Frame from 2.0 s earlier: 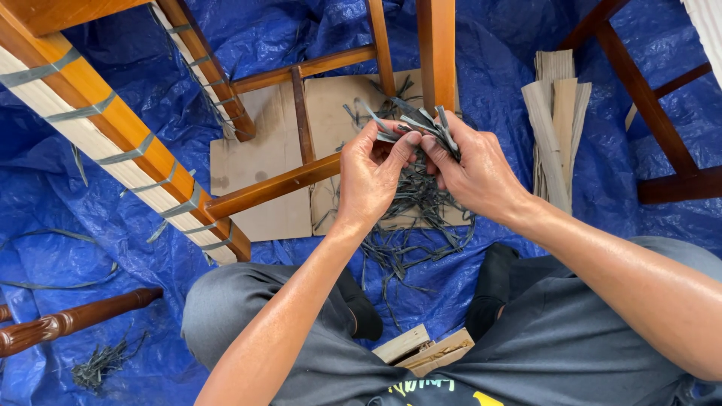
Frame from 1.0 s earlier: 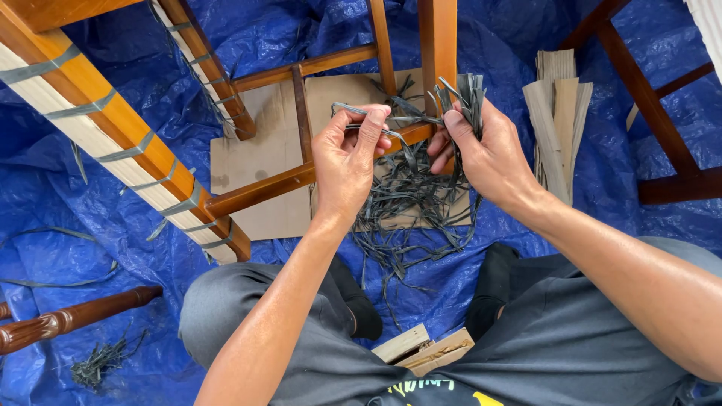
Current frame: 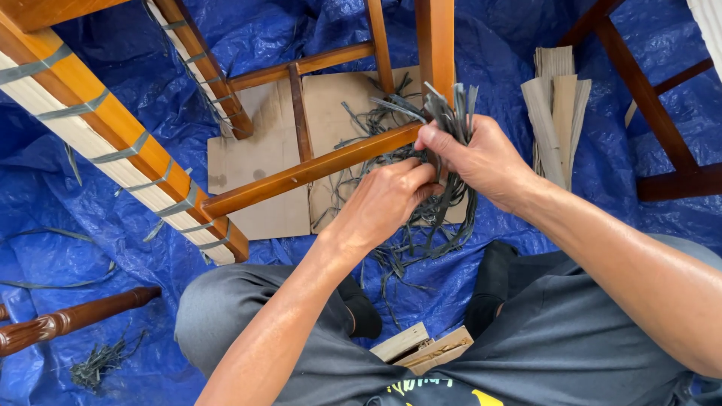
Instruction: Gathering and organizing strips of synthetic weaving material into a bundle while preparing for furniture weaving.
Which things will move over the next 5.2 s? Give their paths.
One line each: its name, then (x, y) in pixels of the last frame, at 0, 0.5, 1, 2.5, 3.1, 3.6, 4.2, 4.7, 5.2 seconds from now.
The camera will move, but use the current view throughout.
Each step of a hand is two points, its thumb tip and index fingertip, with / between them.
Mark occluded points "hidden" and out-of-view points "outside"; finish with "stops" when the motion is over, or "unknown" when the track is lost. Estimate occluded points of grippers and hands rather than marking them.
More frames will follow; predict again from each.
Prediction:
bundle of grey weaving strips: (455, 126) (488, 93) (442, 121) (548, 61) (520, 66) (504, 87) (446, 134) (466, 125) (468, 118)
left hand: (438, 191)/(430, 181) (436, 187)/(431, 164) (429, 117)/(411, 104) (378, 225)/(366, 228) (406, 208)/(407, 207) (373, 180)/(402, 134) (400, 152)/(408, 109) unknown
right hand: (423, 132)/(422, 150) (466, 89)/(463, 120) (427, 128)/(425, 153) (524, 53)/(509, 95) (496, 60)/(492, 104) (476, 89)/(497, 95) (430, 161)/(434, 152) (444, 148)/(448, 155) (447, 140)/(450, 145)

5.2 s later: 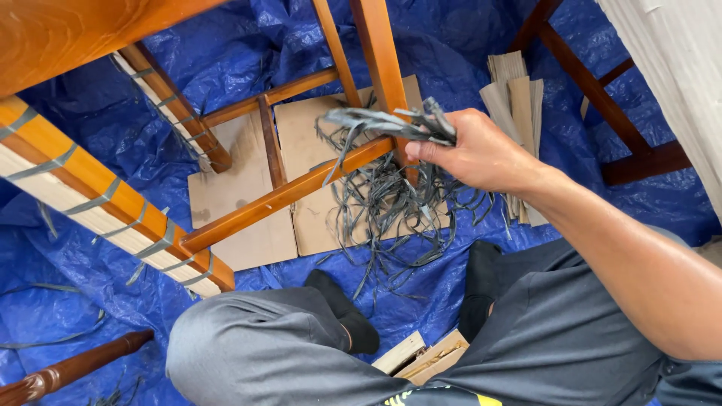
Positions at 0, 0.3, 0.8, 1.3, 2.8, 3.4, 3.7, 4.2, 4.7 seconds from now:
bundle of grey weaving strips: (429, 129) (448, 111) (423, 146) (466, 98) (439, 103) (435, 121) (460, 96) (464, 93) (485, 71)
right hand: (411, 151)/(416, 155) (412, 128)/(413, 139) (397, 166)/(399, 164) (444, 94)/(422, 118) (418, 114)/(416, 127) (407, 129)/(408, 140) (437, 100)/(434, 111) (440, 94)/(437, 105) (457, 73)/(452, 91)

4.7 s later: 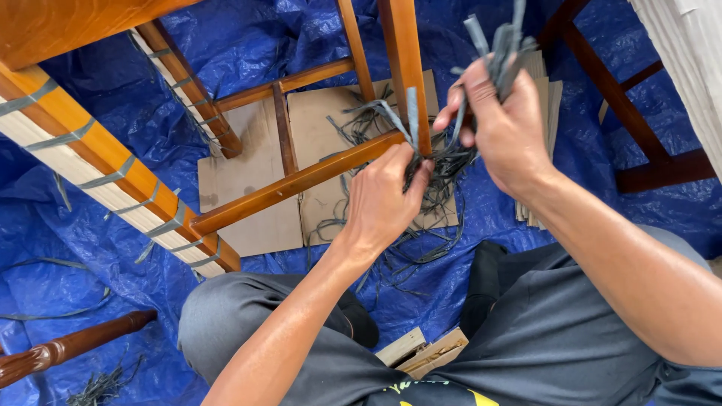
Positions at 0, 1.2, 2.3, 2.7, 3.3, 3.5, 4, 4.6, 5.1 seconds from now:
bundle of grey weaving strips: (503, 65) (479, 82) (451, 109) (460, 97) (447, 112) (501, 72) (565, 63) (529, 54) (519, 56)
left hand: (429, 160)/(415, 165) (421, 196)/(420, 183) (400, 147)/(409, 166) (379, 130)/(398, 99) (419, 118)/(419, 72) (470, 179)/(464, 156) (407, 236)/(401, 225) (368, 211)/(360, 212) (382, 201)/(380, 196)
right hand: (474, 66)/(468, 85) (451, 84)/(449, 105) (425, 109)/(410, 125) (430, 103)/(427, 122) (424, 119)/(415, 119) (479, 69)/(479, 116) (580, 11)/(556, 60) (512, 35)/(491, 78) (495, 44)/(487, 87)

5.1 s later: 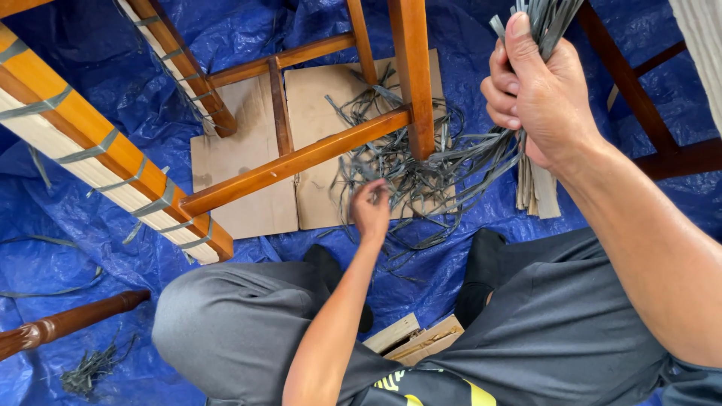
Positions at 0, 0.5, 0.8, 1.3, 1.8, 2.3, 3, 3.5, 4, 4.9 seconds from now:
bundle of grey weaving strips: (544, 32) (489, 61) (462, 88) (444, 98) (434, 105) (465, 76) (459, 75) (430, 112) (426, 124) (500, 52)
few loose grey weaving strips: (367, 180) (402, 121) (387, 119) (396, 138) (404, 147) hidden hidden hidden hidden hidden
left hand: (383, 187)/(380, 182) (397, 166)/(397, 157) (389, 164)/(375, 156) (392, 170)/(389, 156) (405, 180)/(401, 165) (417, 198)/(417, 196) (398, 159)/(393, 136) (392, 119)/(388, 105) (409, 126)/(403, 88) (385, 154)/(388, 151)
right hand: (519, 18)/(505, 66) (458, 64)/(462, 106) (432, 88)/(412, 114) (405, 118)/(392, 122) (404, 113)/(399, 142) (434, 74)/(424, 99) (432, 77)/(427, 106) (398, 134)/(408, 140) (398, 139)/(411, 147) (470, 46)/(469, 94)

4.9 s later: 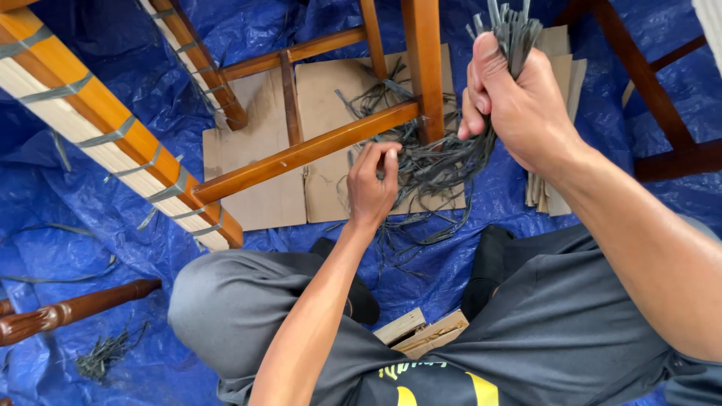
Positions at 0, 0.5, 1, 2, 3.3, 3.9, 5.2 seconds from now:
bundle of grey weaving strips: (510, 47) (578, 33) (501, 67) (459, 103) (532, 53) (578, 40) (502, 65)
left hand: (395, 151)/(397, 148) (413, 190)/(410, 179) (398, 146)/(410, 132) (422, 118)/(422, 102) (387, 254)/(390, 238) (412, 171)/(420, 164) (406, 170)/(413, 153)
right hand: (480, 41)/(479, 90) (531, 30)/(548, 70) (469, 65)/(474, 75) (423, 129)/(424, 123) (498, 44)/(497, 77) (541, 19)/(536, 57) (462, 66)/(448, 67)

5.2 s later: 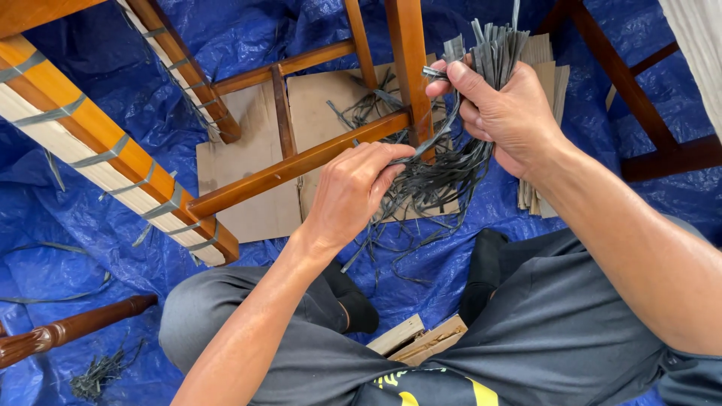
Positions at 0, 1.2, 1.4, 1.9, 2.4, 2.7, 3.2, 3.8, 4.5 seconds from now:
bundle of grey weaving strips: (493, 65) (453, 90) (464, 84) (531, 60) (535, 75) (551, 53) (540, 46) (425, 137) (502, 63)
single grey weaving strip: hidden hidden hidden hidden hidden (392, 244) (344, 165) (360, 152) (289, 74)
left hand: (402, 171)/(408, 153) (407, 131)/(414, 115) (428, 135)/(426, 109) (419, 208)/(417, 203) (395, 246)/(388, 241) (399, 246)/(394, 240) (381, 171)/(392, 171) (387, 158)/(388, 131) (305, 80)/(307, 73)
right hand: (454, 66)/(440, 68) (417, 101)/(413, 101) (435, 86)/(437, 107) (540, 14)/(519, 42) (535, 12)/(521, 54) (503, 27)/(527, 69) (473, 63)/(515, 73) (400, 165)/(397, 142) (456, 67)/(452, 93)

